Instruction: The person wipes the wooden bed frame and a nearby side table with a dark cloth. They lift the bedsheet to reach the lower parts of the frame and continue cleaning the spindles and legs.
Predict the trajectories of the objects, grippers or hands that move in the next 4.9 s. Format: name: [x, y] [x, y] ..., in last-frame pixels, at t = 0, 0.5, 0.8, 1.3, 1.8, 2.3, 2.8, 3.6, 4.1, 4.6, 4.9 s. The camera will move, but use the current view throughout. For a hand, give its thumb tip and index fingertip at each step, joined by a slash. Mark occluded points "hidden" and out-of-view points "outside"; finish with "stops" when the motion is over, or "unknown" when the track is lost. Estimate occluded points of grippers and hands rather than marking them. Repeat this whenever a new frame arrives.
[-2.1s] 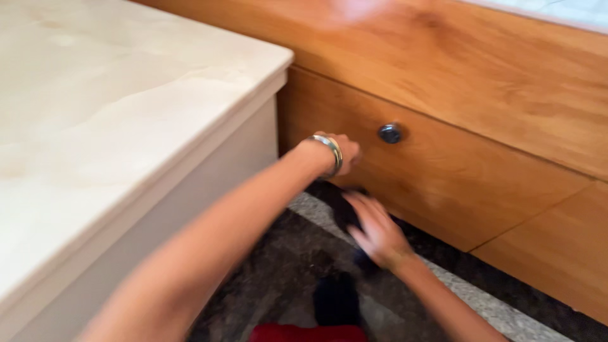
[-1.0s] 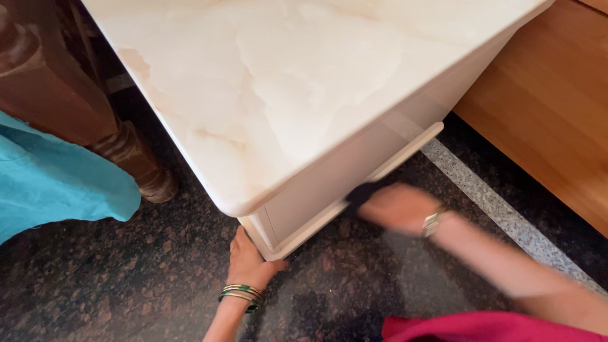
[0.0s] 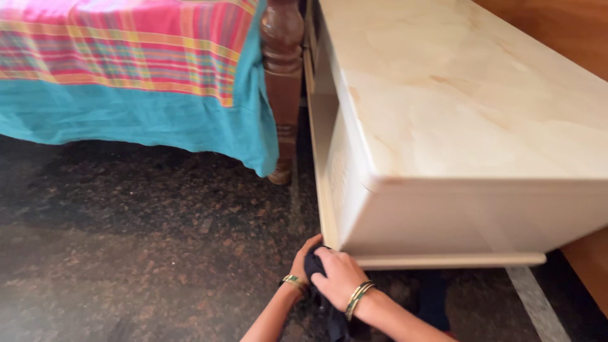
dark cloth: [317, 271] [331, 207] [309, 274] [333, 186] [288, 225] [289, 92] [315, 23] outside outside [310, 33] [304, 37]
left hand: [324, 255]/[317, 233] [288, 243]/[282, 222] [291, 257]/[292, 242] [270, 244]/[272, 228] [194, 207]/[191, 201] [177, 153]/[189, 132] [169, 160]/[192, 138] outside [311, 1]/outside [273, 65]/[275, 7] [274, 75]/[273, 25]
right hand: [318, 272]/[318, 255] [319, 222]/[325, 209] [314, 253]/[313, 237] [325, 222]/[323, 212] [281, 216]/[275, 213] [278, 128]/[274, 101] [295, 17]/[314, 26] outside outside outside outside

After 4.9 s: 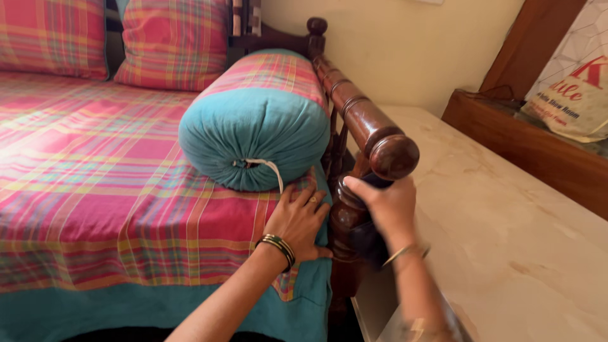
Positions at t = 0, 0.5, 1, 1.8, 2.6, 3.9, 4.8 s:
dark cloth: [369, 233] [345, 231] [306, 327] [275, 210] [125, 208] [107, 202] [311, 286]
pink plaid bedsheet with teal border: [133, 199] [133, 199] [133, 199] outside outside outside [60, 160]
left hand: [328, 256]/[323, 204] [291, 274]/[305, 263] [180, 296]/[178, 303] [119, 161]/[102, 150] outside [30, 136]/[26, 139] [244, 224]/[247, 185]
right hand: [350, 182]/[369, 168] [319, 256]/[329, 242] [279, 330]/[285, 330] [292, 166]/[281, 168] [87, 178]/[107, 163] [76, 168]/[96, 156] [327, 242]/[331, 234]

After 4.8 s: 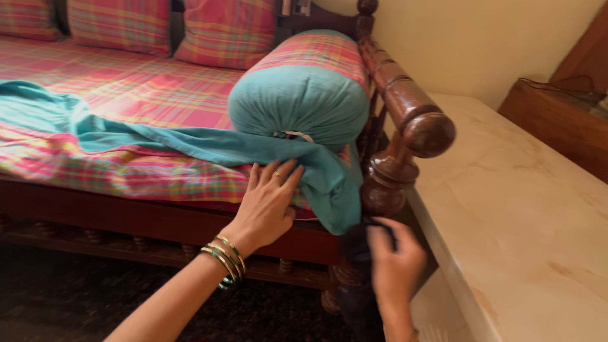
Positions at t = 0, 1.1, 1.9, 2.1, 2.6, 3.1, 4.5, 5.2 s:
dark cloth: [359, 266] [389, 183] [388, 217] [393, 231] [382, 224] [404, 240] [353, 270] [322, 278]
pink plaid bedsheet with teal border: [152, 133] [205, 140] [209, 143] [210, 146] [203, 142] [203, 142] [202, 155] [202, 155]
left hand: [300, 202]/[305, 165] [346, 197]/[349, 166] [349, 206]/[354, 174] [349, 207]/[353, 175] [348, 202]/[357, 184] [346, 204]/[354, 187] [308, 249]/[307, 230] [283, 256]/[274, 211]
right hand: [378, 226]/[382, 219] [353, 178]/[354, 155] [412, 200]/[417, 185] [420, 202]/[417, 196] [364, 253]/[358, 236] [409, 247]/[417, 223] [332, 278]/[370, 275] [317, 299]/[323, 270]

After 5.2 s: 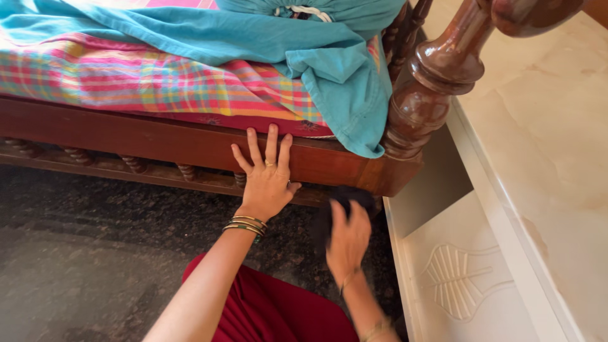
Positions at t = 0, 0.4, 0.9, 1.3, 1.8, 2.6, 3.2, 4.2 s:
dark cloth: [340, 209] [372, 213] [347, 222] [348, 187] [223, 178] [315, 187] [177, 166] [111, 154]
pink plaid bedsheet with teal border: [190, 62] [190, 62] [190, 62] [190, 62] [112, 26] [94, 24] [64, 19] [117, 44]
left hand: [298, 186]/[288, 136] [296, 185]/[293, 137] [299, 191]/[294, 141] [272, 164]/[266, 130] [242, 130]/[237, 82] [241, 117]/[251, 70] [223, 118]/[235, 73] [117, 93]/[108, 58]
right hand: [334, 230]/[342, 201] [359, 226]/[352, 221] [322, 228]/[337, 217] [349, 212]/[356, 165] [243, 182]/[224, 168] [324, 190]/[312, 156] [179, 150]/[150, 134] [117, 142]/[90, 118]

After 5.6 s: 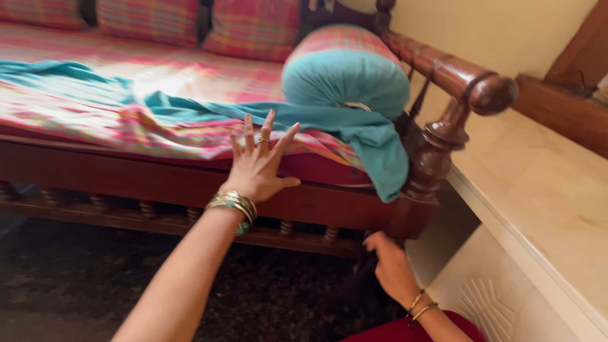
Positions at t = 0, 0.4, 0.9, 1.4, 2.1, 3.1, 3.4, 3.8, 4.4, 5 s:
dark cloth: [366, 271] [384, 230] [280, 198] [357, 202] [232, 223] [386, 248] [370, 241] [352, 263] [345, 263] [314, 247]
left hand: [295, 181]/[294, 125] [298, 174]/[290, 136] [277, 155]/[286, 139] [240, 170]/[226, 135] [226, 167]/[219, 140] [303, 265]/[277, 220] [305, 272]/[276, 223] [303, 270]/[277, 221] [297, 271]/[278, 222] [295, 275]/[275, 222]
right hand: [384, 258]/[372, 246] [375, 240]/[376, 225] [276, 226]/[269, 200] [343, 220]/[330, 209] [250, 246]/[237, 240] [374, 253]/[396, 237] [357, 263]/[360, 239] [342, 229]/[343, 223] [341, 222]/[345, 221] [312, 266]/[314, 244]

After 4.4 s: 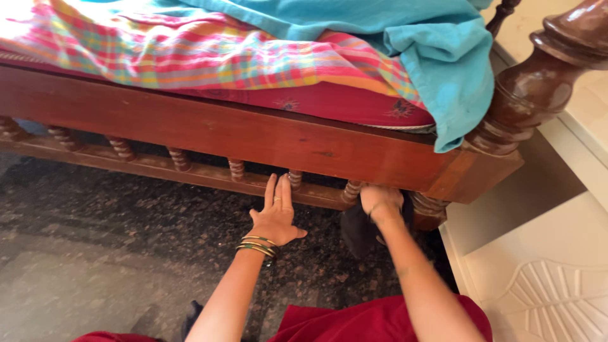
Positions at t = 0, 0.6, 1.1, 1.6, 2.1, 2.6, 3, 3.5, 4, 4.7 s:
dark cloth: [366, 226] [328, 210] [308, 228] [361, 201] [362, 212] [343, 206] [362, 218] [357, 208] [321, 197] [312, 202]
left hand: [307, 236]/[286, 176] [304, 241]/[283, 176] [299, 240]/[282, 176] [304, 238]/[282, 174] [306, 238]/[281, 179] [302, 239]/[278, 181] [302, 240]/[280, 183] [299, 242]/[279, 182] [237, 200]/[219, 167] [257, 213]/[230, 169]
right hand: [365, 178]/[371, 176] [325, 233]/[329, 206] [305, 188]/[310, 179] [357, 202]/[385, 193] [345, 204]/[347, 174] [333, 180]/[368, 183] [345, 209]/[348, 182] [337, 196]/[367, 183] [319, 223]/[333, 194] [285, 182]/[288, 173]

